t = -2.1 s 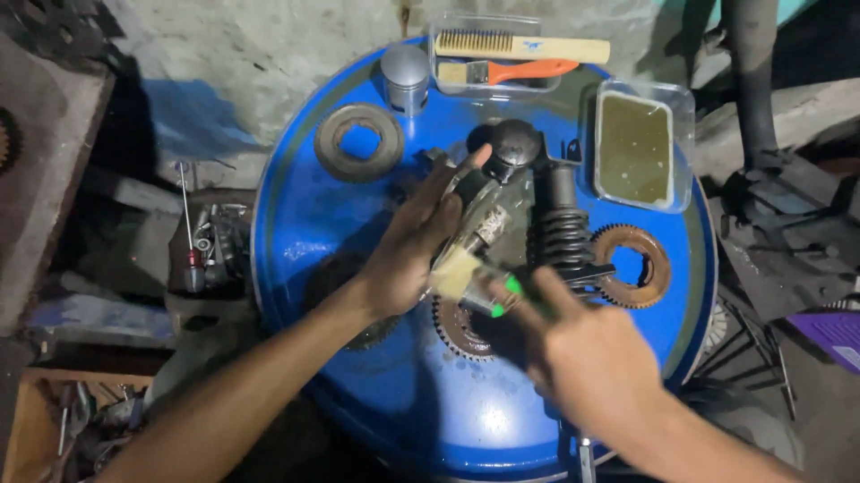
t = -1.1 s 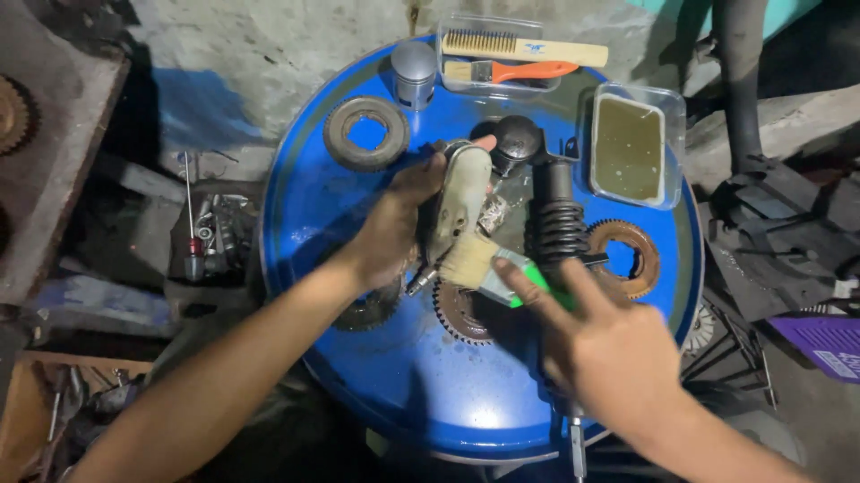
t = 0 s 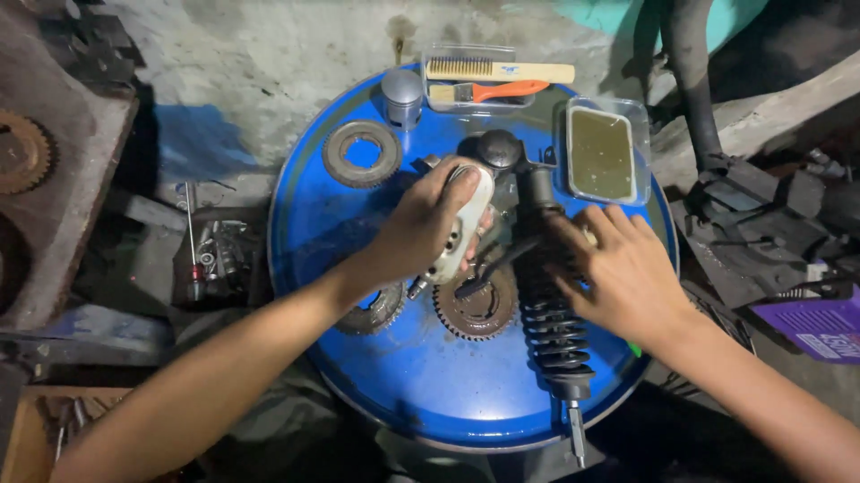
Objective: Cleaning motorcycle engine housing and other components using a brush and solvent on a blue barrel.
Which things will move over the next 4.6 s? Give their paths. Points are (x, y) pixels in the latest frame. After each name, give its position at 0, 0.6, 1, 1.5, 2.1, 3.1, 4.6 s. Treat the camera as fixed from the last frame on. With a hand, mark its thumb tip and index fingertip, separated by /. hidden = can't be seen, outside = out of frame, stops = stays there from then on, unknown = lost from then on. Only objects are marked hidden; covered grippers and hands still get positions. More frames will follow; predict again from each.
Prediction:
oblong metal engine part with dark core: (460, 223) (449, 213) (466, 201) (465, 191) (479, 198) (476, 205) (464, 191)
small black wire brush: (511, 258) (501, 266) (575, 213) (526, 192) (530, 199) (523, 198) (632, 171)
left hand: (477, 173)/(487, 187) (460, 188)/(477, 148) (462, 170)/(489, 141) (456, 136)/(506, 153) (483, 153)/(477, 200) (477, 162)/(458, 200) (480, 160)/(475, 165)
right hand: (552, 275)/(552, 211) (512, 275)/(512, 267) (597, 229)/(580, 215) (515, 205)/(512, 192) (493, 237)/(474, 239) (479, 238)/(472, 246) (640, 182)/(645, 174)

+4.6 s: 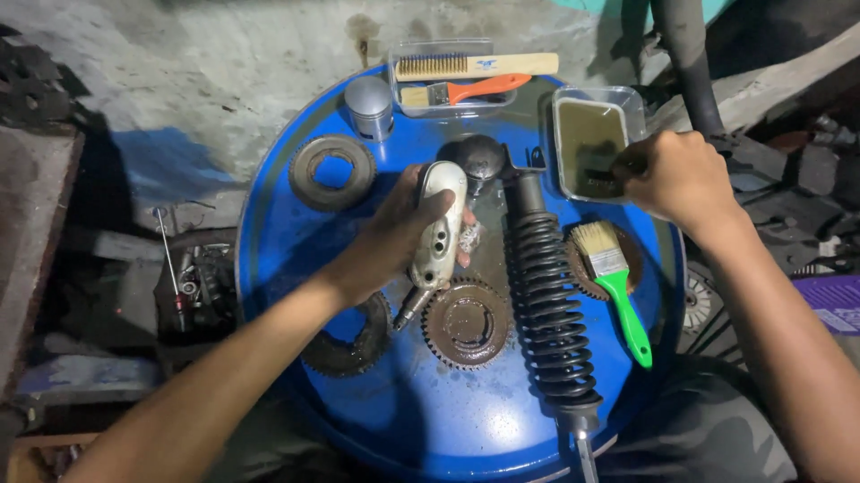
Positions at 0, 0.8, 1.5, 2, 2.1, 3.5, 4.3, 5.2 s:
oblong metal engine part with dark core: (438, 225) (448, 235) (435, 237) (448, 256) (451, 256) (456, 232) (450, 241) (441, 226)
small black wire brush: (629, 172) (516, 210) (492, 249) (504, 214) (512, 206) (513, 216) (514, 207) (464, 267)
left hand: (452, 193)/(450, 192) (436, 185)/(479, 168) (418, 168)/(459, 185) (450, 200)/(480, 197) (453, 208)/(486, 191) (453, 214)/(487, 184) (450, 201)/(483, 170) (426, 178)/(459, 153)
right hand: (638, 183)/(643, 173) (514, 212)/(510, 227) (487, 265)/(484, 266) (507, 233)/(505, 235) (515, 223)/(506, 223) (506, 215)/(505, 226) (504, 205)/(503, 206) (459, 273)/(450, 276)

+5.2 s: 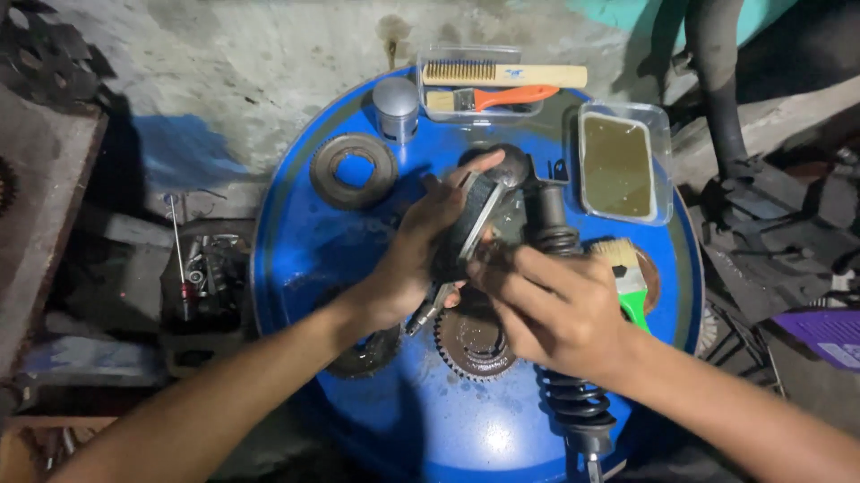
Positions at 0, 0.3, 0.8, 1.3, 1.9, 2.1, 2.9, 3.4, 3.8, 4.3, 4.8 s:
oblong metal engine part with dark core: (469, 231) (460, 231) (457, 231) (452, 232) (448, 235) (448, 234) (448, 241) (441, 241) (451, 231) (459, 241) (456, 245)
small black wire brush: (494, 274) (494, 278) (496, 278) (484, 290) (490, 262) (473, 309) (488, 275) (468, 324) (492, 275) (504, 257) (526, 237)
left hand: (461, 182)/(490, 159) (452, 186)/(477, 155) (457, 174)/(484, 141) (450, 184)/(479, 167) (444, 180)/(479, 164) (446, 183)/(479, 166) (444, 190)/(475, 167) (437, 185)/(492, 158) (438, 183)/(488, 148) (447, 189)/(496, 156) (450, 196)/(497, 167)
right hand: (489, 280)/(478, 282) (494, 290)/(481, 291) (485, 286)/(493, 300) (491, 299)/(469, 293) (493, 277)/(478, 271) (477, 314)/(458, 312) (485, 285)/(474, 284) (492, 332)/(459, 324) (496, 287)/(486, 280) (514, 272)/(512, 274) (519, 243)/(511, 233)

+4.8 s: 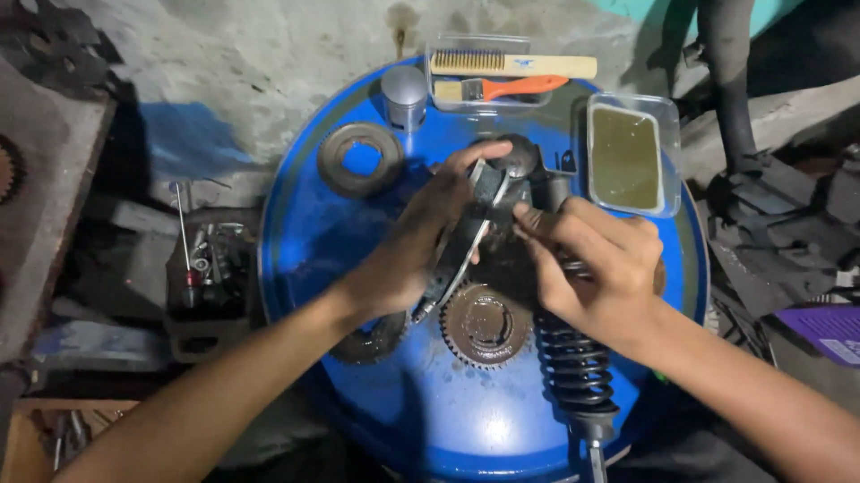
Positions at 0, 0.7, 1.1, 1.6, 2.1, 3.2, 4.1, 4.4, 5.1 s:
oblong metal engine part with dark core: (468, 231) (477, 235) (469, 240) (470, 243) (467, 265) (487, 203) (501, 242) (498, 277) (498, 290)
small black wire brush: (537, 224) (541, 223) (525, 245) (526, 257) (565, 201) (580, 195) (595, 228) (612, 224) (585, 261)
left hand: (464, 181)/(509, 154) (474, 190)/(522, 157) (469, 190)/(520, 167) (473, 197)/(520, 169) (484, 231)/(533, 244) (507, 229)/(518, 163) (528, 244)/(513, 226) (511, 245)/(497, 205) (511, 217)/(542, 258)
right hand: (530, 230)/(522, 220) (536, 232)/(527, 235) (524, 247)/(531, 280) (514, 266)/(503, 251) (534, 207)/(540, 183) (547, 209)/(546, 200) (583, 191)/(612, 232) (605, 178)/(638, 215) (560, 234)/(589, 252)

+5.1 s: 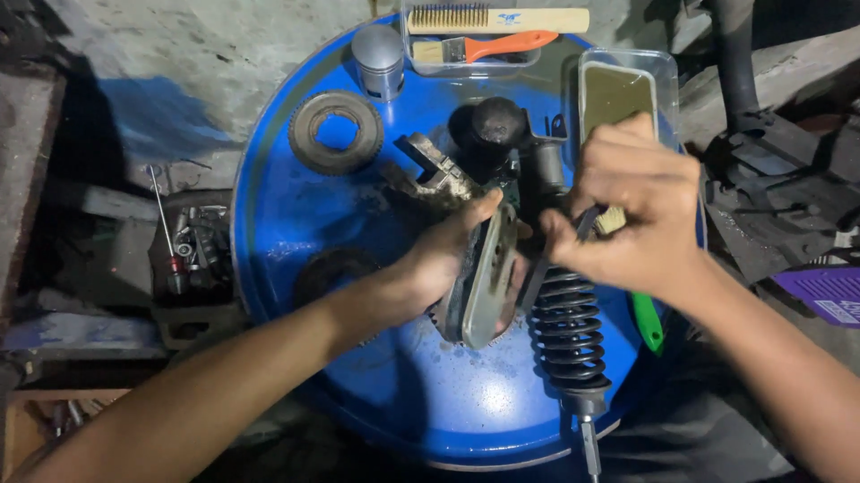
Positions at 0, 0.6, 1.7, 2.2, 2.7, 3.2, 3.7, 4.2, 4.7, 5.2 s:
oblong metal engine part with dark core: (482, 271) (457, 263) (456, 242) (447, 224) (447, 230) (458, 235) (467, 225) (458, 226) (458, 219) (460, 227)
small black wire brush: (571, 239) (562, 182) (558, 174) (512, 239) (501, 275) (513, 269) (546, 223) (512, 247) (515, 224) (511, 216)
left hand: (494, 192)/(529, 235) (479, 204)/(506, 243) (472, 176)/(504, 203) (438, 156)/(475, 185) (438, 166)/(466, 182) (456, 176)/(485, 195) (503, 272)/(497, 208) (458, 248)/(460, 230) (470, 239)/(465, 239) (470, 261)/(463, 193)
right hand: (543, 210)/(575, 229) (540, 170)/(580, 188) (547, 182)/(548, 156) (522, 247)/(496, 232) (505, 278)/(477, 271) (514, 268)/(499, 274) (534, 232)/(533, 218) (513, 255)/(507, 264) (514, 237)/(503, 229) (504, 226)/(495, 210)

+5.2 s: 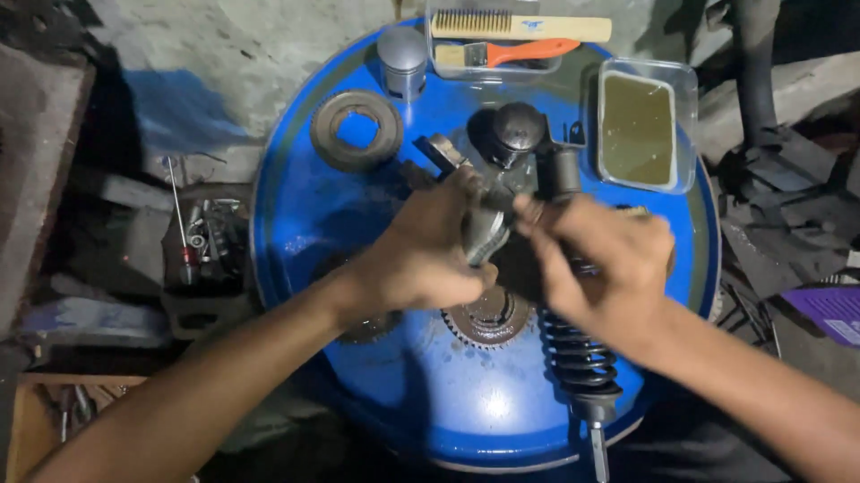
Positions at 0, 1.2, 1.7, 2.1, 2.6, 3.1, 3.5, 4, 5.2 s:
oblong metal engine part with dark core: (484, 228) (488, 226) (504, 244) (505, 247) (506, 262) (504, 261) (507, 268) (503, 276) (515, 265)
small black wire brush: (540, 217) (550, 206) (590, 190) (602, 218) (603, 237) (600, 225) (601, 223) (596, 242) (614, 215)
left hand: (491, 263)/(488, 195) (495, 262)/(488, 190) (502, 278)/(510, 219) (487, 280)/(500, 231) (511, 296)/(506, 242) (508, 297)/(504, 242) (528, 304)/(507, 266) (514, 321)/(505, 267) (495, 296)/(519, 225)
right hand: (533, 227)/(524, 211) (541, 215)/(533, 199) (576, 189)/(573, 182) (589, 216)/(600, 223) (567, 265)/(581, 279) (552, 257)/(573, 271) (558, 249)/(580, 264) (549, 268)/(569, 282) (605, 220)/(620, 236)

